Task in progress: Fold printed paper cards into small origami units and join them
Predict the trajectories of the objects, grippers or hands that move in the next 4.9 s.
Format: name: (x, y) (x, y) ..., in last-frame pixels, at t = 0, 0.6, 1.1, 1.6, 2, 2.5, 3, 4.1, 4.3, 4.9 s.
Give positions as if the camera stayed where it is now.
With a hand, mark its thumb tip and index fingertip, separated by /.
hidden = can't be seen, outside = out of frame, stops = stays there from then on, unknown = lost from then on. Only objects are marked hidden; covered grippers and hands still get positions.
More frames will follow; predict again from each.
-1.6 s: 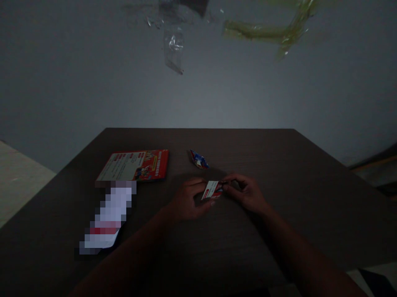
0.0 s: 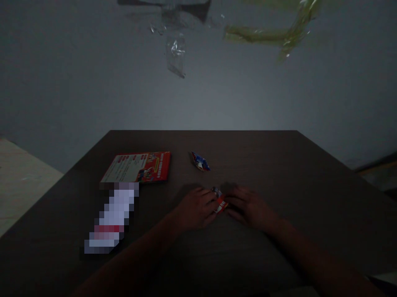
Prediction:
left hand: (216, 213)/(218, 207) (204, 205)/(203, 204) (204, 202)/(202, 203) (206, 196)/(203, 199) (207, 197)/(203, 199) (208, 196)/(203, 198) (209, 196)/(203, 199) (221, 197)/(221, 193) stops
right hand: (228, 212)/(222, 204) (228, 206)/(220, 204) (225, 204)/(222, 203) (224, 198)/(224, 199) (224, 196)/(225, 199) stops

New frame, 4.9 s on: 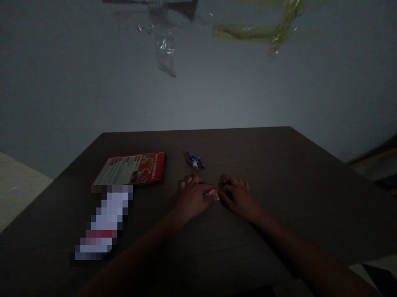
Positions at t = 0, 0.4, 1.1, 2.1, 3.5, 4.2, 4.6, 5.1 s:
red and white folded printed paper: (213, 194) (213, 193) (213, 194) (216, 195) (220, 199) (222, 198) (216, 188) (214, 181)
left hand: (216, 196)/(217, 189) (215, 196)/(216, 188) (215, 194)/(216, 188) (215, 195)/(216, 188) (218, 200)/(221, 197) (217, 196)/(209, 205) (210, 185)/(212, 198) (209, 184)/(213, 185)
right hand: (220, 193)/(223, 196) (218, 197)/(225, 198) (221, 197)/(224, 199) (227, 200)/(225, 197) (229, 198)/(222, 196) (231, 192)/(230, 196) (220, 178)/(219, 182) (218, 181)/(215, 180)

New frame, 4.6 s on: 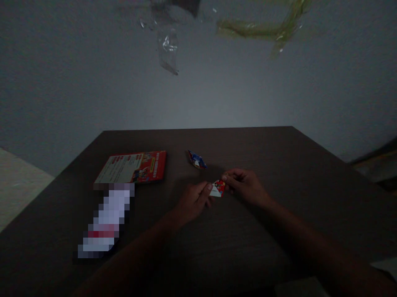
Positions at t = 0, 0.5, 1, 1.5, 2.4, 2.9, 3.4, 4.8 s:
red and white folded printed paper: (218, 188) (215, 181) (215, 181) (214, 182) (213, 186) (209, 185) (214, 185) (220, 187)
left hand: (212, 185)/(213, 197) (211, 184)/(215, 185) (210, 184)/(215, 180) (210, 184)/(215, 180) (210, 184)/(214, 179) (207, 181)/(212, 184) (209, 185)/(213, 177) (212, 195)/(214, 194)
right hand: (222, 178)/(221, 182) (220, 181)/(217, 180) (218, 184)/(214, 179) (218, 185)/(214, 179) (218, 191)/(211, 180) (218, 193)/(209, 184) (216, 195)/(209, 185) (215, 202)/(212, 195)

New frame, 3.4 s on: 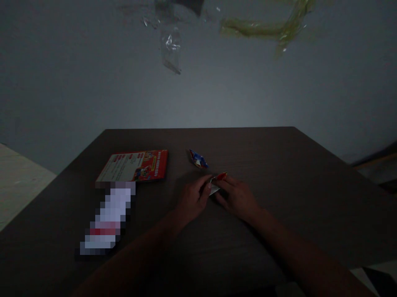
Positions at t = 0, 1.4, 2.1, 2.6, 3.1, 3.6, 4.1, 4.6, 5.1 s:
red and white folded printed paper: (215, 184) (221, 186) (223, 181) (224, 180) (223, 182) (223, 182) (222, 185) (217, 190) (219, 192)
left hand: (211, 185)/(214, 176) (213, 194)/(215, 193) (213, 192)/(214, 197) (215, 192)/(212, 200) (217, 193)/(216, 200) (216, 193)/(214, 200) (216, 194)/(215, 198) (216, 193)/(214, 199) (219, 194)/(217, 203)
right hand: (217, 195)/(210, 184) (216, 201)/(214, 194) (217, 194)/(220, 165) (215, 192)/(216, 180) (218, 189)/(216, 184) (219, 192)/(217, 181) (223, 185)/(219, 182) (220, 190)/(215, 187) (222, 186)/(220, 190)

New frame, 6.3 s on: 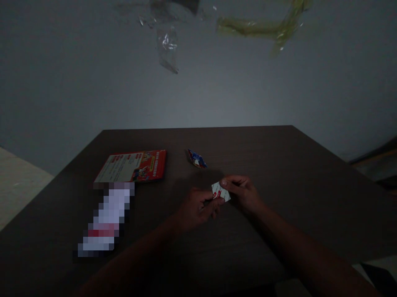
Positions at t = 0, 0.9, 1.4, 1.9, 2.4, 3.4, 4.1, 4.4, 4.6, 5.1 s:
left hand: (224, 200)/(219, 212) (222, 196)/(218, 211) (220, 195)/(212, 207) (220, 194)/(211, 206) (220, 195)/(209, 207) (213, 191)/(215, 194) (212, 186)/(214, 188) (213, 188)/(213, 191) stops
right hand: (222, 183)/(221, 188) (221, 184)/(221, 190) (220, 185)/(219, 190) (219, 185)/(219, 192) (220, 187)/(220, 192) (218, 192)/(213, 192) (221, 184)/(217, 186) stops

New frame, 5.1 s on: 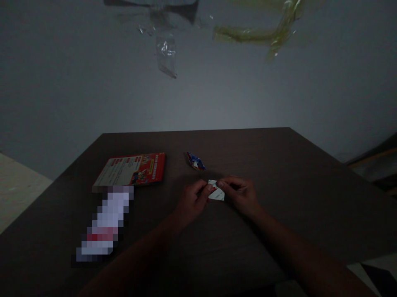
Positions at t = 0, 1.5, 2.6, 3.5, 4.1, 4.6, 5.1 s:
right hand: (219, 184)/(217, 186) (218, 192)/(214, 196) (217, 188)/(215, 192) (218, 186)/(216, 192) (220, 182)/(218, 188) stops

